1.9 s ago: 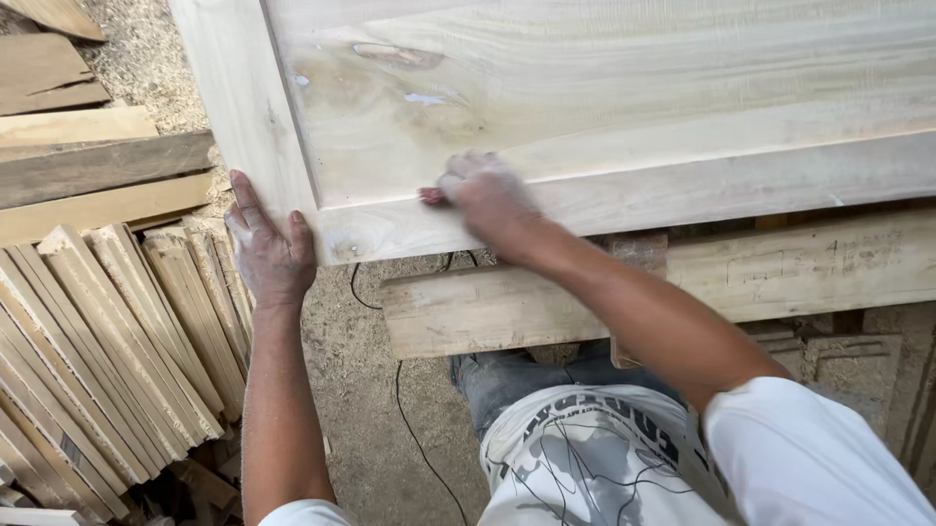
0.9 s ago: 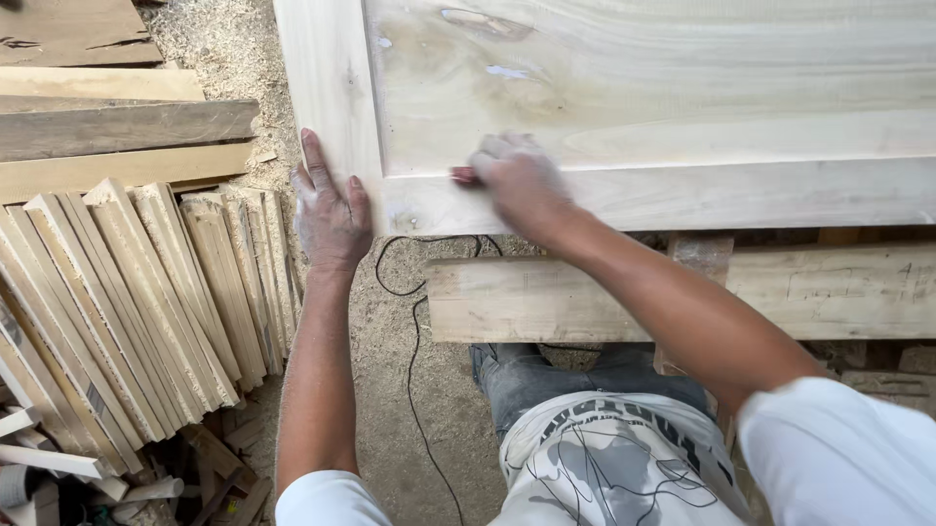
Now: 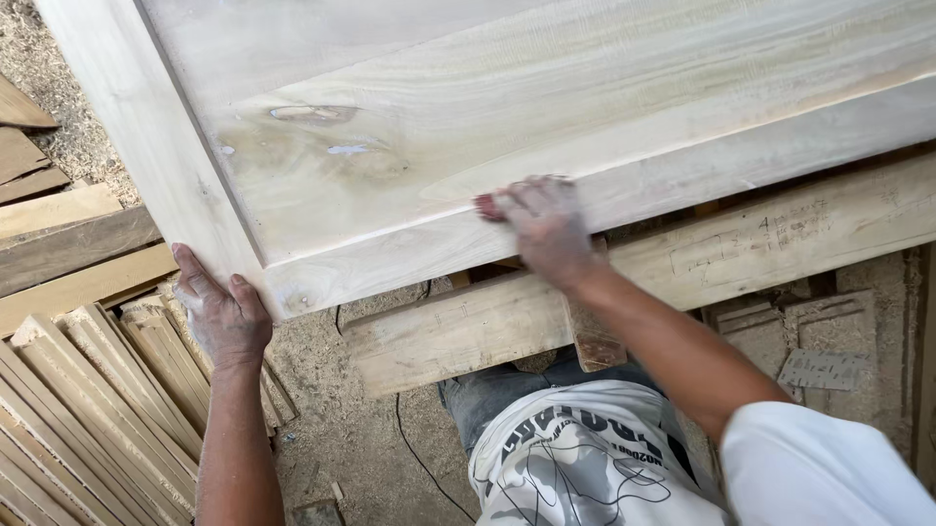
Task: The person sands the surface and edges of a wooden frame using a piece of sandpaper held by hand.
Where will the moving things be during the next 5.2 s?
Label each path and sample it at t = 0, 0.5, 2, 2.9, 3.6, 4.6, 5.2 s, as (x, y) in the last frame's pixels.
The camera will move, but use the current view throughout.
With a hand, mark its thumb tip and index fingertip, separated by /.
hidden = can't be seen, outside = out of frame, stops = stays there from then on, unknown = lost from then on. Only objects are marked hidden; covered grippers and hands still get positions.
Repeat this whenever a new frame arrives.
folded red sandpaper: (497, 205) (401, 231) (724, 142) (784, 119) (814, 119) outside outside
left hand: (234, 285)/(168, 253) (232, 279)/(165, 250) (502, 195)/(475, 156) (506, 199)/(479, 162) (581, 174)/(551, 133) (744, 114)/(719, 62) (905, 83)/(852, 41)
right hand: (528, 201)/(522, 194) (427, 229)/(429, 215) (737, 128)/(731, 126) (796, 119)/(802, 104) (833, 122)/(832, 109) outside outside

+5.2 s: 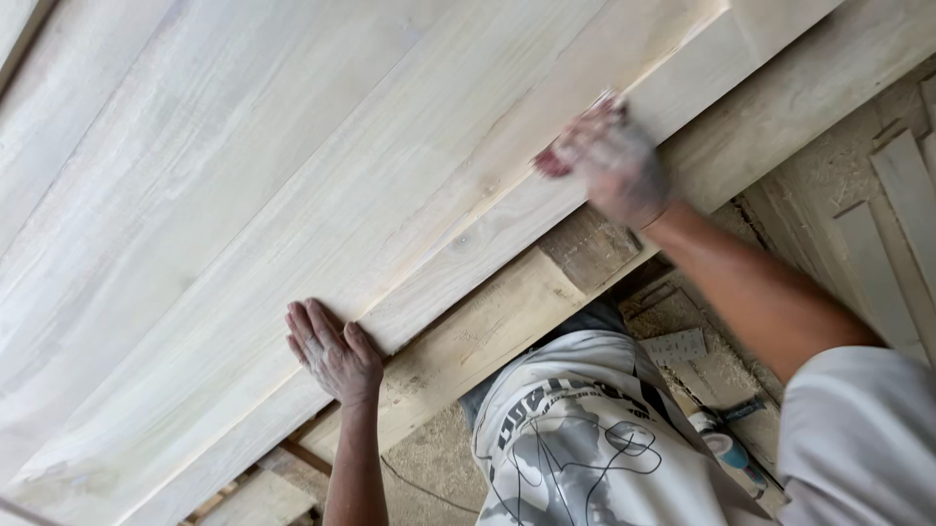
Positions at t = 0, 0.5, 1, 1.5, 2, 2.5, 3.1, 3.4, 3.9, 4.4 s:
folded red sandpaper: (557, 158) (618, 85) (616, 102) (509, 179) (489, 205) (513, 198) (481, 222) (438, 257) (498, 202) (551, 161)
right hand: (572, 146)/(570, 141) (635, 74)/(626, 74) (613, 101)/(609, 100) (516, 172)/(517, 167) (490, 197)/(491, 198) (510, 192)/(504, 194) (492, 204)/(492, 202) (461, 238)/(459, 232) (507, 191)/(505, 193) (558, 153)/(549, 148)

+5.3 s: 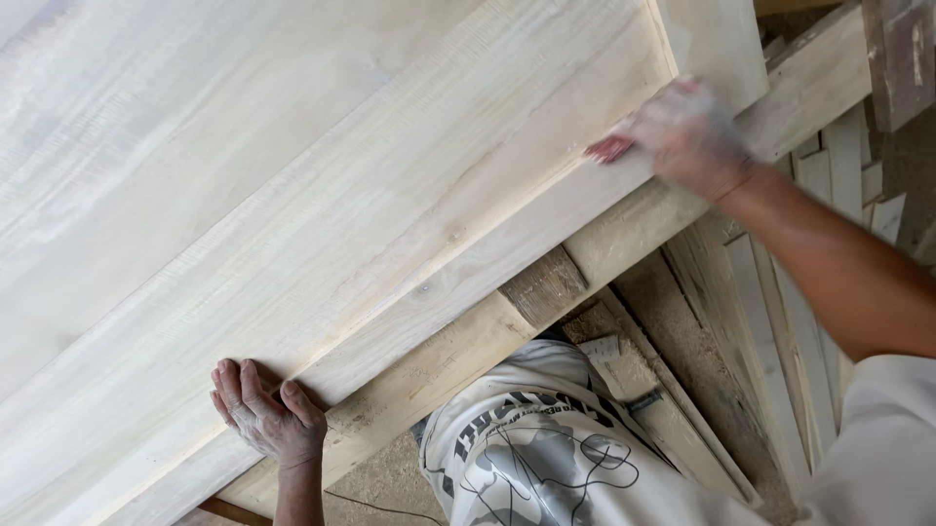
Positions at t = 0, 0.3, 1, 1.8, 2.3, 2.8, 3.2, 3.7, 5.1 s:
folded red sandpaper: (611, 148) (629, 143) (357, 338) (221, 417) (121, 479) (146, 458) outside outside outside
left hand: (286, 378)/(248, 357) (282, 371)/(246, 347) (200, 448)/(162, 428) (89, 525)/outside outside outside outside outside outside
right hand: (619, 150)/(605, 148) (652, 137)/(638, 131) (371, 321)/(379, 321) (220, 412)/(222, 411) (141, 475)/(139, 474) (158, 458)/(139, 459) outside outside outside

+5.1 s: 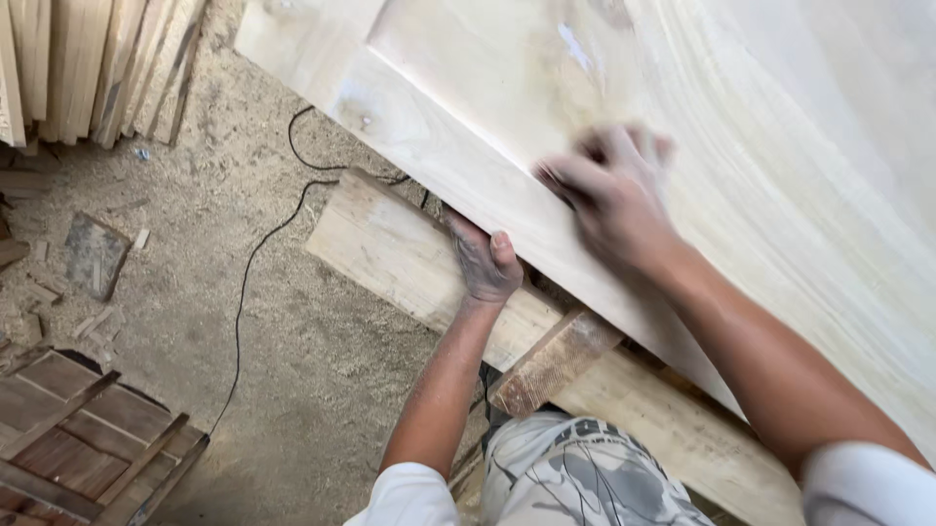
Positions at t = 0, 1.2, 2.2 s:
folded red sandpaper: (553, 177) (459, 88) (477, 116)
right hand: (556, 183)/(550, 182) (477, 87)/(473, 79) (479, 122)/(481, 111)

